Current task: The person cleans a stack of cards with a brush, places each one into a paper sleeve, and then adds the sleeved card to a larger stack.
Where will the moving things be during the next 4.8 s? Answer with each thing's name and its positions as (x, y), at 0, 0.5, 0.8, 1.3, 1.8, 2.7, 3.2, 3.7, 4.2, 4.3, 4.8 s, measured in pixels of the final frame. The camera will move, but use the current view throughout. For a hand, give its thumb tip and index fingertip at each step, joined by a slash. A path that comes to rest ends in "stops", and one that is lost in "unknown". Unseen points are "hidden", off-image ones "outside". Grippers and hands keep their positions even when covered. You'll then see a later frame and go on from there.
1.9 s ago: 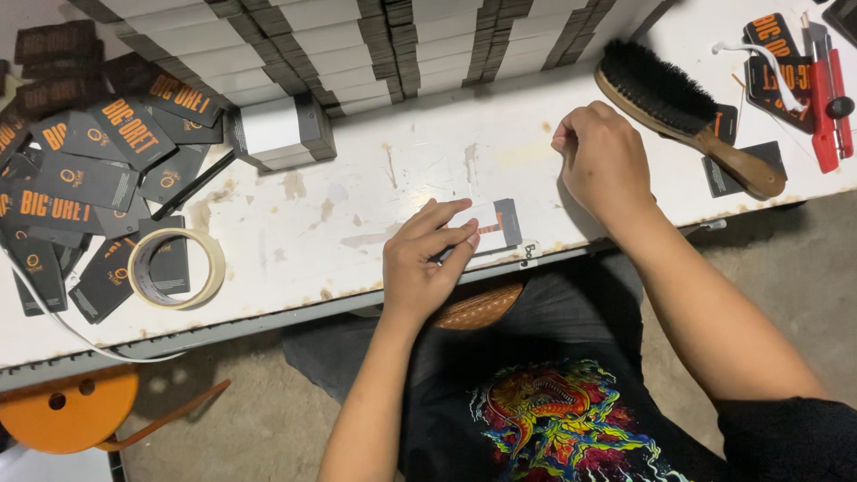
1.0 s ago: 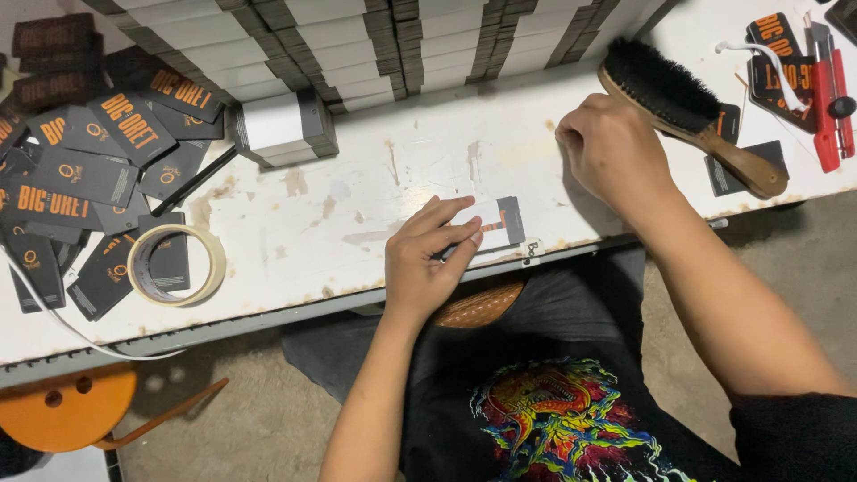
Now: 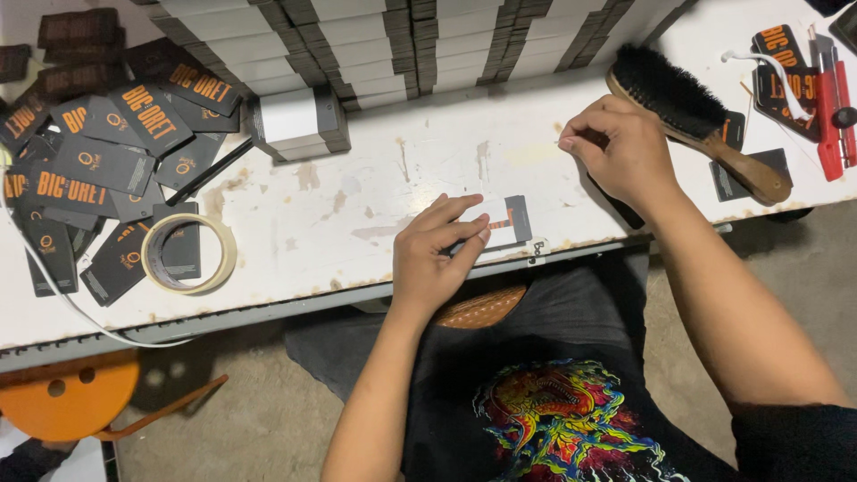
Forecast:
stack of black cards in a white paper sleeve: (495, 228) (494, 225) (490, 227) (490, 231) (488, 223) (489, 230) (487, 224) (493, 223) (491, 232) (493, 233) (510, 245)
small piece of masking tape: hidden (553, 121) (504, 133) (499, 132) (484, 140) (485, 225) (488, 231) (491, 237) (494, 244) (498, 240) hidden
left hand: (487, 232)/(491, 221) (487, 230)/(491, 220) (486, 229)/(484, 215) (488, 246)/(485, 220) (476, 229)/(478, 215) (473, 231)/(477, 216) (474, 228)/(472, 203) (473, 237)/(475, 215) (491, 269)/(467, 202) (494, 270)/(466, 202) (501, 254)/(473, 222)
right hand: (568, 138)/(569, 133) (563, 170)/(565, 135) (494, 243)/(513, 138) (487, 238)/(504, 132) (485, 240)/(493, 141) (486, 230)/(492, 216) (481, 206)/(498, 184) (487, 243)/(492, 173) (507, 265)/(500, 186) (517, 257)/(503, 185) (525, 229)/(511, 196)

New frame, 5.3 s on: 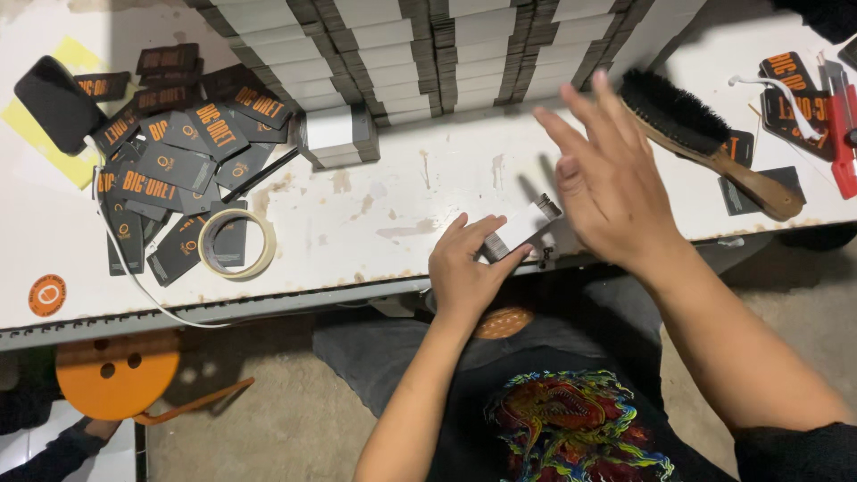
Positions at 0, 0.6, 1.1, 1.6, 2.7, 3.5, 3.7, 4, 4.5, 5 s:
stack of black cards in a white paper sleeve: (521, 226) (515, 230) (508, 223) (555, 210) (536, 204) (517, 208) (518, 221) (539, 217) (513, 231) (502, 227)
left hand: (525, 250)/(503, 223) (510, 250)/(500, 234) (519, 246)/(491, 221) (550, 231)/(539, 201) (543, 219)/(533, 189) (527, 233)/(488, 184) (534, 239)/(499, 199) (542, 237)/(526, 213) (522, 234)/(511, 225) (520, 233)/(503, 212)
right hand: (562, 163)/(536, 116) (496, 157)/(461, 98) (543, 234)/(535, 156) (631, 142)/(601, 61) (637, 116)/(533, 139) (514, 239)/(497, 175) (531, 250)/(524, 202) (631, 224)/(585, 87) (505, 171)/(474, 160) (493, 166)/(465, 93)

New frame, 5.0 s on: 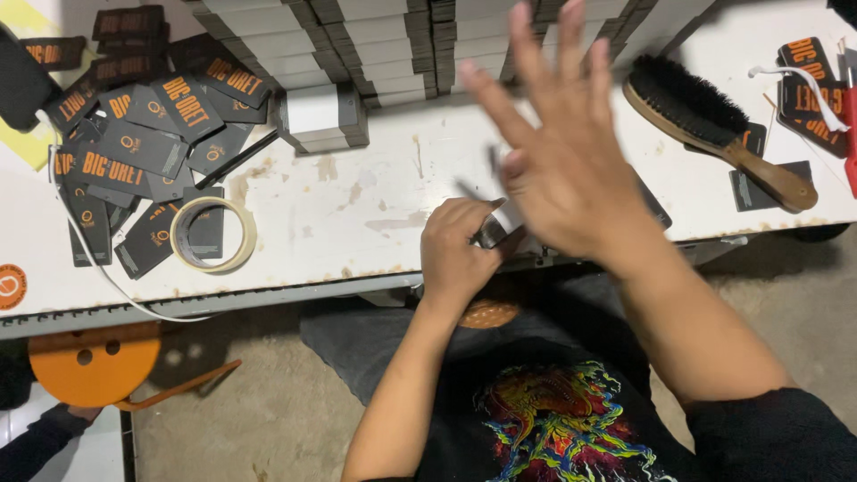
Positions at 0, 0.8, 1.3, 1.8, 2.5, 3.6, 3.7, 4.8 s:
stack of black cards in a white paper sleeve: (501, 224) (529, 210) (521, 236) (546, 209) (543, 199) hidden hidden (532, 200)
wooden brush with black bristles: (707, 127) (707, 127) (707, 127) (707, 127) (698, 136) (575, 211) (576, 209) (665, 142)
left hand: (520, 230)/(502, 208) (553, 216)/(521, 195) (542, 225)/(521, 217) (536, 237)/(525, 215) (544, 217)/(534, 176) (575, 248)/(572, 198) (580, 248)/(567, 187) (541, 229)/(506, 135)
right hand: (497, 166)/(467, 79) (648, 166)/(478, 112) (460, 166)/(436, 132) (579, 102)/(521, 79) (699, 176)/(743, 215) (621, 231)/(625, 193) (619, 233)/(615, 189) (678, 201)/(699, 218)

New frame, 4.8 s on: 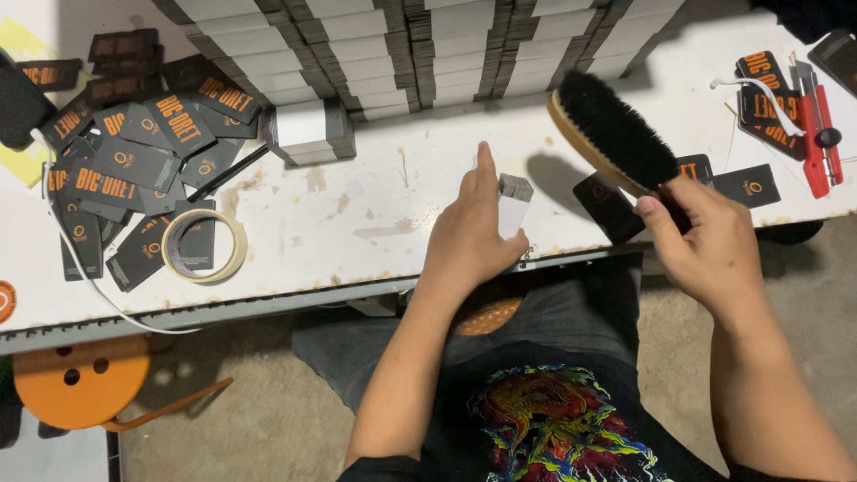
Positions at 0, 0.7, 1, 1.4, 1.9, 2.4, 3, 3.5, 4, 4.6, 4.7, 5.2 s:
stack of black cards in a white paper sleeve: (510, 206) (491, 220) (489, 222) (496, 205) (481, 217) (476, 225) (471, 230) (510, 210) (511, 210) (504, 215) (494, 226) (505, 213)
wooden brush with black bristles: (629, 150) (540, 185) (538, 190) (509, 216) (586, 173) (520, 205) (507, 207) (608, 161) (572, 163) (554, 178) (537, 199) (558, 178)
left hand: (520, 234)/(483, 146) (499, 235)/(471, 218) (496, 233)/(473, 218) (487, 236)/(472, 237) (488, 230)/(472, 199) (493, 230)/(476, 215) (483, 234)/(473, 223) (505, 236)/(486, 217) (508, 240)/(486, 215) (506, 238)/(483, 216) (502, 239)/(482, 221) (502, 243)/(484, 212)
right hand: (644, 204)/(665, 219) (571, 226)/(573, 206) (572, 229)/(573, 200) (540, 265)/(541, 225) (600, 233)/(631, 257) (556, 259)/(557, 218) (538, 269)/(546, 230) (621, 228)/(660, 252) (582, 225)/(603, 236) (578, 239)/(586, 210) (561, 258)/(566, 231) (575, 244)/(588, 217)

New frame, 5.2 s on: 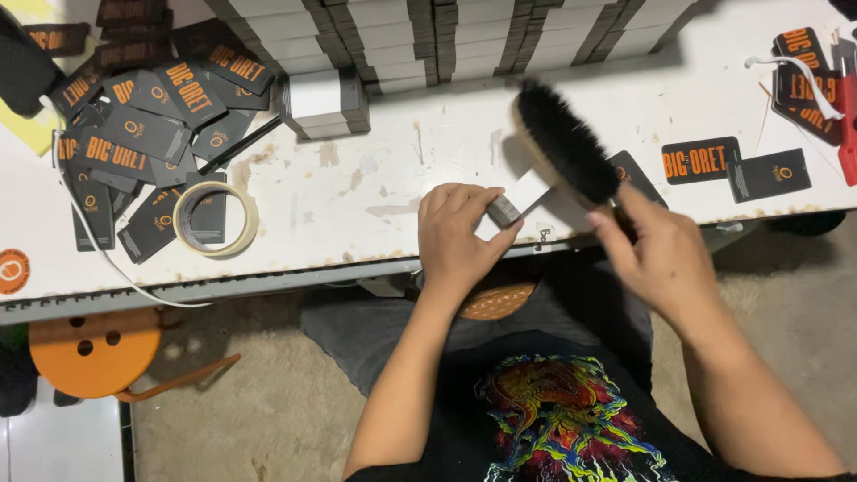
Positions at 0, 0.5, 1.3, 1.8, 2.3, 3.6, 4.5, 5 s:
stack of black cards in a white paper sleeve: (522, 195) (520, 213) (515, 241) (376, 119) (303, 88) (316, 91) stops
wooden brush with black bristles: (578, 161) (635, 134) (635, 134) (635, 134) (635, 134) (640, 126) outside outside
left hand: (518, 226)/(500, 194) (506, 214)/(493, 215) (507, 261)/(499, 206) (365, 176)/(289, 126) (366, 180)/(298, 129) (373, 178)/(297, 124) (376, 182)/(307, 138) (374, 184)/(314, 142)
right hand: (594, 229)/(608, 201) (548, 233)/(556, 161) (548, 243)/(514, 230) (391, 149)/(391, 126) (309, 101)/(304, 89) (639, 164)/(679, 138) outside outside

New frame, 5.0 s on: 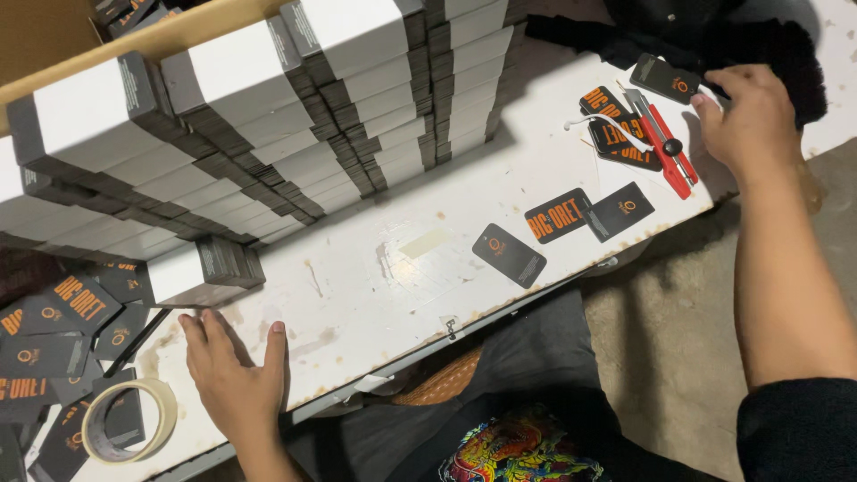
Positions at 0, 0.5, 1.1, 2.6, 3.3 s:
black card with round orange logo: (509, 254) (509, 254) (509, 254) (509, 254) (562, 194)
black card with orange BIG ORET lettering: (558, 216) (558, 216) (558, 216) (558, 216) (594, 186)
black card with round orange logo: (619, 212) (619, 212) (619, 212) (514, 247) (570, 193)
black card with round orange logo: (666, 79) (668, 81) (666, 109) stops
left hand: (275, 330)/(205, 311) (274, 331)/(210, 312) (275, 330)/(216, 312) (274, 324)/(222, 314) (278, 328)/(228, 317)
right hand: (696, 102)/(709, 75) (690, 91)/(684, 95) (617, 140)/(618, 130) (519, 248)/(511, 226) (562, 215)/(560, 185)

